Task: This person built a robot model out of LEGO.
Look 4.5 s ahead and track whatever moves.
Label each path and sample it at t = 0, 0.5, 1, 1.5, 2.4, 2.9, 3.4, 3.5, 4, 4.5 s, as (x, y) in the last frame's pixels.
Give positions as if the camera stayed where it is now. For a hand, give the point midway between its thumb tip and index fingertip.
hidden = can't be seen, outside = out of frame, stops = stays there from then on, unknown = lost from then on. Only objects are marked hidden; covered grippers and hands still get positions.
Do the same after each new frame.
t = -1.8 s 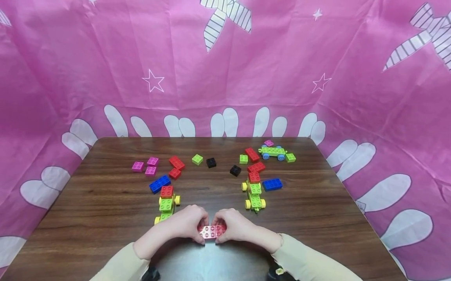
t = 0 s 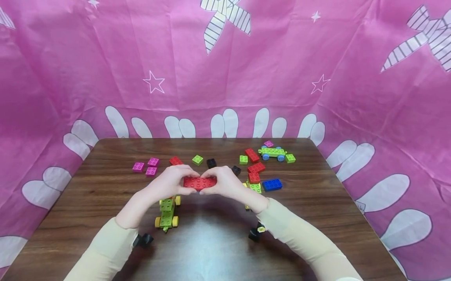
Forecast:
long red LEGO brick with blue underside: (200, 183) (202, 179) (204, 177) (205, 178) (205, 180) (206, 181) (207, 185) stops
green LEGO car with yellow wheels and red top brick: (166, 208) (166, 208) (166, 208) (166, 204) (173, 203) (184, 202) (193, 202) stops
left hand: (201, 187) (189, 178) (176, 188) (173, 194) (178, 193) (190, 194) (199, 195) stops

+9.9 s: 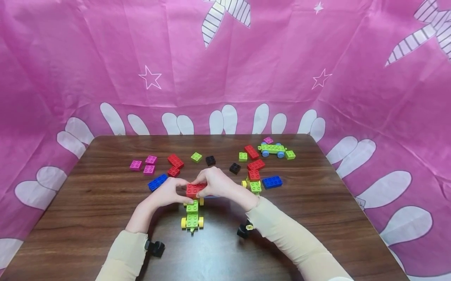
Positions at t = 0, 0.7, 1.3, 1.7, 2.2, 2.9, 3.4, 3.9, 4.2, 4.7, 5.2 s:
long red LEGO brick with blue underside: (201, 188) (202, 188) (208, 189) (210, 189) (210, 189) (212, 188) (213, 187) (213, 184) (214, 181) stops
green LEGO car with yellow wheels and red top brick: (255, 187) (255, 187) (255, 187) (255, 187) (255, 187) (254, 191) (254, 189) (246, 192) (238, 196) (233, 199) (232, 200)
left hand: (199, 197) (198, 198) (197, 193) (200, 188) (216, 182) (227, 191) (227, 192) (227, 189) (227, 185) stops
right hand: (196, 192) (197, 193) (202, 186) (218, 174) (245, 166) (255, 177) (256, 177) (248, 180) (239, 182) (233, 184) (231, 186)

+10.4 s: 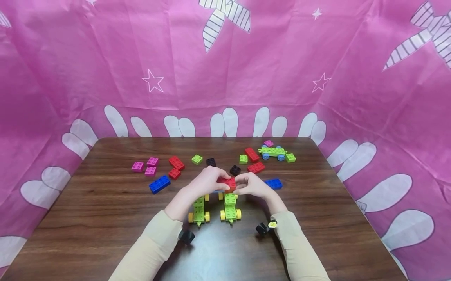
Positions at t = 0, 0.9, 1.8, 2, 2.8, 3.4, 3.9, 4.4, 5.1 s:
green LEGO car with yellow wheels and red top brick: (199, 205) (199, 204) (199, 203) (199, 204) (208, 204) stops
green LEGO car with yellow wheels and red top brick: (230, 201) (231, 202) (230, 202) (230, 202) (239, 202) stops
left hand: (235, 187) (222, 181) (207, 189) (207, 189) (217, 189) (217, 190) (210, 187) (207, 170) (212, 157)
right hand: (236, 190) (236, 191) (228, 186) (229, 187) (238, 186) (238, 187) (232, 183) (222, 186) (221, 188)

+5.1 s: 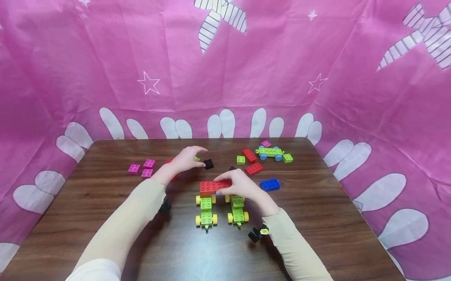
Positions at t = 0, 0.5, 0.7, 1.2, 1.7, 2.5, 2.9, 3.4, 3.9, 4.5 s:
small black square LEGO brick: (209, 164) (209, 164) (209, 164) (209, 164) (209, 164) (198, 158) (197, 161) (198, 168) (198, 180) (199, 185)
left hand: (210, 158) (213, 161) (215, 162) (215, 165) (214, 165) (203, 158) (202, 161) (204, 170) (204, 182) (205, 186)

